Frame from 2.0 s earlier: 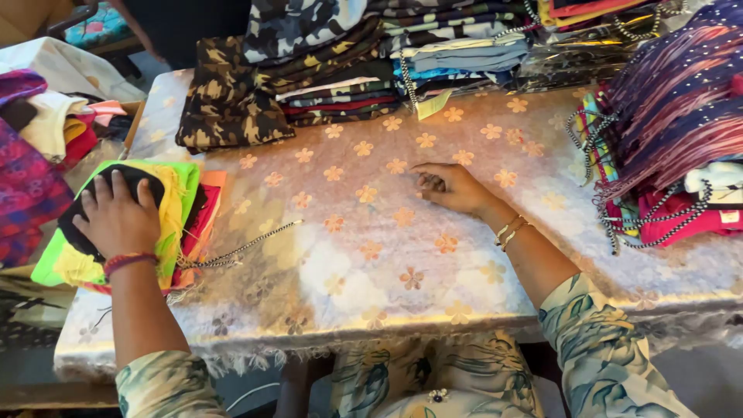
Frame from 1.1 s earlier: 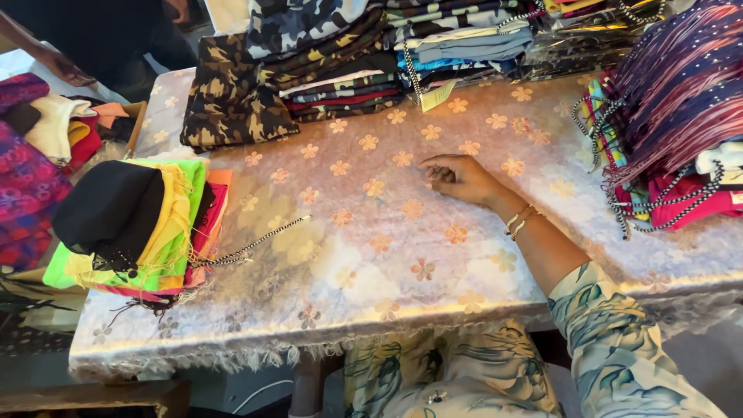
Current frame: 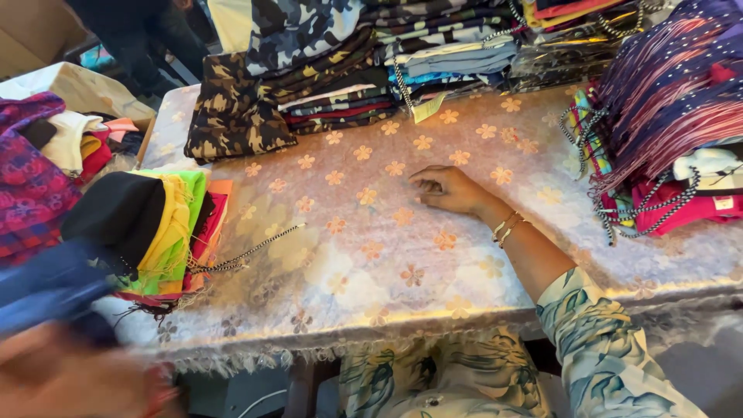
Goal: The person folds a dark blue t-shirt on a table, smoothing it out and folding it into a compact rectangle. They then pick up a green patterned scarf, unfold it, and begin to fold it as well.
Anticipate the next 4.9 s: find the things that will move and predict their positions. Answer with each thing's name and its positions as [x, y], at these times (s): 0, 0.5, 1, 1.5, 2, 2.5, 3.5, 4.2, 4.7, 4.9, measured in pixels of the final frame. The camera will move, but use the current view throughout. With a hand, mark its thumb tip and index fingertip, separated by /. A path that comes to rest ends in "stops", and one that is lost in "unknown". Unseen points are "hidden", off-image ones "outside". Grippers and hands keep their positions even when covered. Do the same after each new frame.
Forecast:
dark blue t-shirt with light blue print: [49, 290] [424, 160] [399, 166] [383, 165] [388, 164] [366, 195] [369, 134] [410, 180] [399, 210] [408, 178]
left hand: [102, 320]/[90, 329] [365, 119]/[368, 129] [415, 183]/[400, 160] [263, 147]/[242, 149] [419, 175]/[424, 162] [300, 152]/[291, 145] [231, 164]/[210, 150] [346, 182]/[330, 172] [362, 214]/[349, 198] [363, 210]/[350, 173]
right hand: [422, 202]/[411, 183] [446, 147]/[434, 159] [452, 153]/[437, 144] [520, 117]/[499, 110] [452, 185]/[449, 123] [435, 269]/[424, 262] [572, 100]/[585, 99] [507, 139]/[513, 127] [443, 250]/[424, 233] [502, 126]/[510, 100]

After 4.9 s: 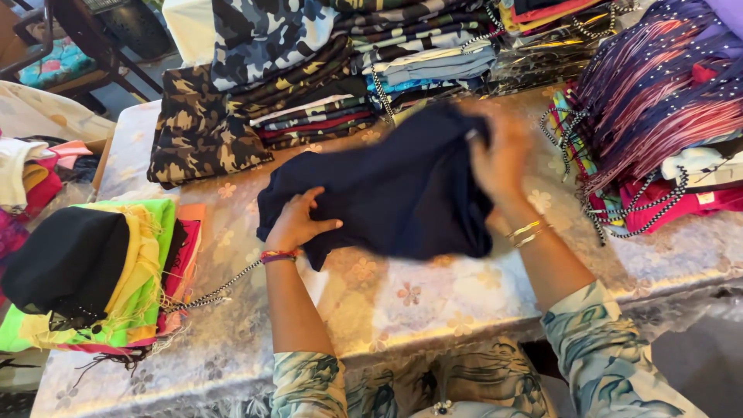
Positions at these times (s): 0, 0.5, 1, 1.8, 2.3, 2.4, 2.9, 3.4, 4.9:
dark blue t-shirt with light blue print: [381, 192] [382, 180] [372, 174] [375, 163] [375, 170] [376, 164] [389, 169] [386, 179] [387, 191]
left hand: [338, 226]/[322, 189] [327, 238]/[324, 214] [239, 177]/[244, 178] [270, 200]/[266, 186] [242, 201]/[237, 201] [248, 193]/[237, 180] [269, 202]/[263, 199] [222, 214]/[253, 217] [372, 192]/[367, 175]
right hand: [469, 136]/[475, 111] [435, 256]/[410, 225] [451, 240]/[429, 209] [487, 140]/[490, 129] [485, 161]/[482, 151] [493, 138]/[492, 131] [501, 162]/[496, 160] [516, 158]/[504, 160] [493, 139]/[495, 133]

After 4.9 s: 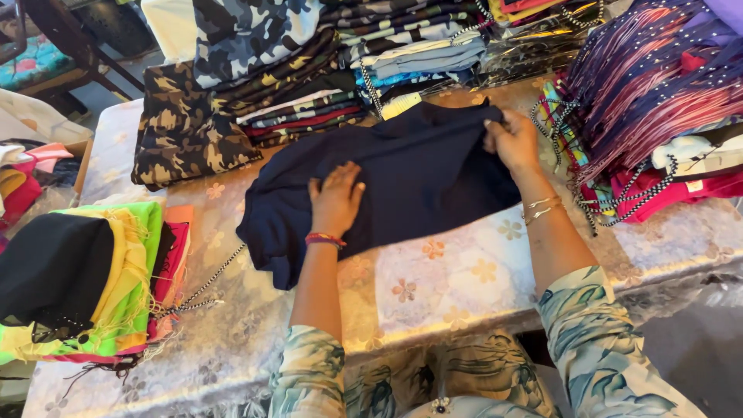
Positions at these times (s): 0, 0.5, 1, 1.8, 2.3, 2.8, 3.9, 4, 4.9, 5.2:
dark blue t-shirt with light blue print: [377, 183] [375, 180] [373, 184] [382, 185] [382, 185] [380, 180] [382, 182] [382, 182] [371, 166] [374, 160]
left hand: [361, 185]/[356, 168] [329, 194]/[292, 168] [253, 210]/[239, 212] [387, 201]/[376, 171] [403, 217]/[389, 171] [264, 188]/[242, 179] [323, 178]/[320, 173] [354, 187]/[350, 176] [305, 206]/[309, 198] [243, 211]/[244, 199]
right hand: [481, 127]/[483, 121] [476, 171]/[497, 111] [496, 146]/[506, 130] [409, 194]/[403, 163] [414, 190]/[409, 155] [447, 163]/[451, 136] [438, 170]/[438, 140] [417, 192]/[408, 163] [462, 170]/[451, 157] [509, 131]/[508, 123]

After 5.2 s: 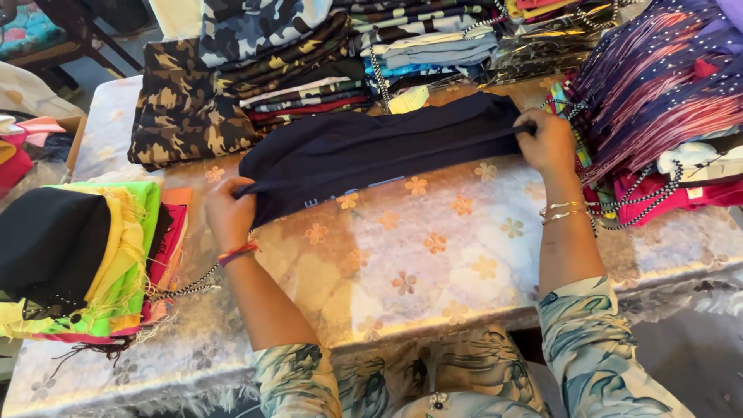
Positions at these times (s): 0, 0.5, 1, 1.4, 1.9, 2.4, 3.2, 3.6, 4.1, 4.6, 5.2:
dark blue t-shirt with light blue print: [383, 151] [383, 171] [397, 158] [398, 159] [400, 180] [397, 181] [395, 175] [394, 177] [394, 174] [395, 175] [401, 179]
left hand: [247, 194]/[248, 183] [255, 213]/[261, 207] [247, 188]/[238, 192] [223, 180]/[215, 172] [245, 190]/[232, 187] [276, 185]/[261, 186] [358, 189]/[340, 157] [404, 195]/[391, 155] [315, 167]/[288, 147] [288, 163]/[257, 146] [393, 122]/[392, 100]
right hand: [519, 131]/[519, 123] [537, 157]/[528, 157] [518, 137]/[521, 134] [530, 126]/[536, 119] [512, 151]/[534, 137] [493, 154]/[508, 146] [425, 186]/[418, 158] [421, 177]/[420, 142] [451, 153]/[453, 129] [475, 138]/[495, 108] [449, 155]/[446, 134]

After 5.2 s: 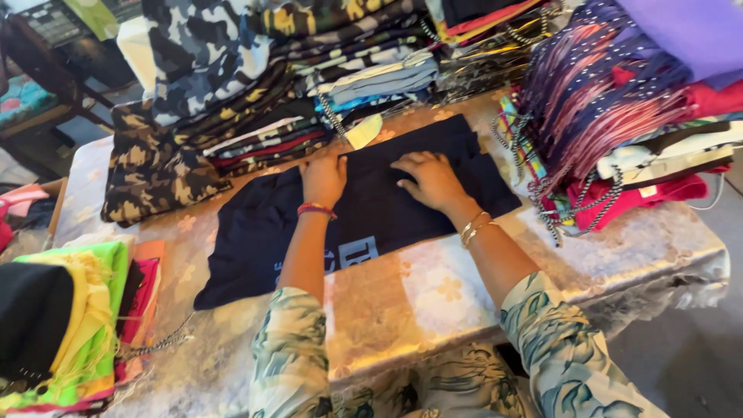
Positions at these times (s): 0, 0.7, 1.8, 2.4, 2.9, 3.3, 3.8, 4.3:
dark blue t-shirt with light blue print: [358, 211] [360, 227] [354, 223] stops
left hand: [343, 158]/[339, 138] [346, 207]/[346, 194] [253, 217]/[239, 201] [290, 225]/[268, 205] [321, 237]/[319, 226] [319, 234]/[318, 227] [259, 207]/[254, 200] [225, 220]/[220, 218]
right hand: [400, 183]/[395, 164] [419, 183]/[406, 170] [427, 187]/[409, 175] [488, 139]/[487, 125] [452, 186]/[436, 174] [456, 190]/[441, 182] [464, 160]/[472, 153] [460, 151]/[467, 144]

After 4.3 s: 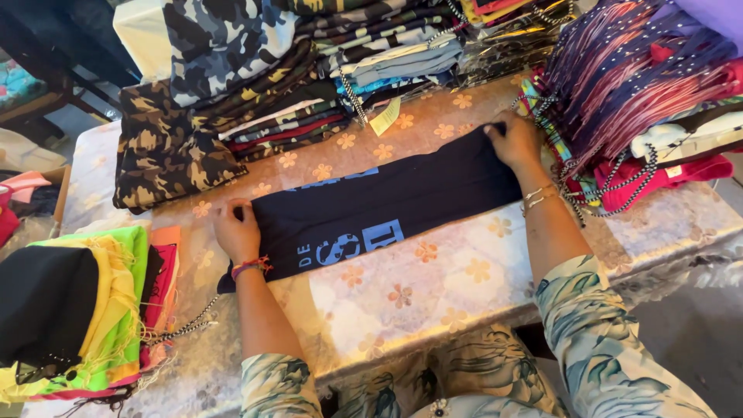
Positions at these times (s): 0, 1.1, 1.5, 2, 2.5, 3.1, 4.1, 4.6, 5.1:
dark blue t-shirt with light blue print: [377, 207] [374, 186] [373, 188] [377, 200] [376, 199] [377, 198] [333, 214] stops
left hand: [246, 204]/[241, 202] [295, 202]/[272, 185] [257, 229]/[228, 239] [260, 240]/[230, 218] [288, 226]/[278, 228] [309, 231]/[268, 195] [348, 208]/[325, 171] [393, 225]/[381, 192] [349, 201]/[319, 182]
right hand: [484, 133]/[491, 126] [433, 155]/[437, 130] [485, 145]/[504, 116] [490, 142]/[502, 118] [463, 148]/[477, 123] [487, 145]/[505, 119] [405, 179]/[400, 137] [387, 210]/[374, 179] [405, 192]/[411, 163]

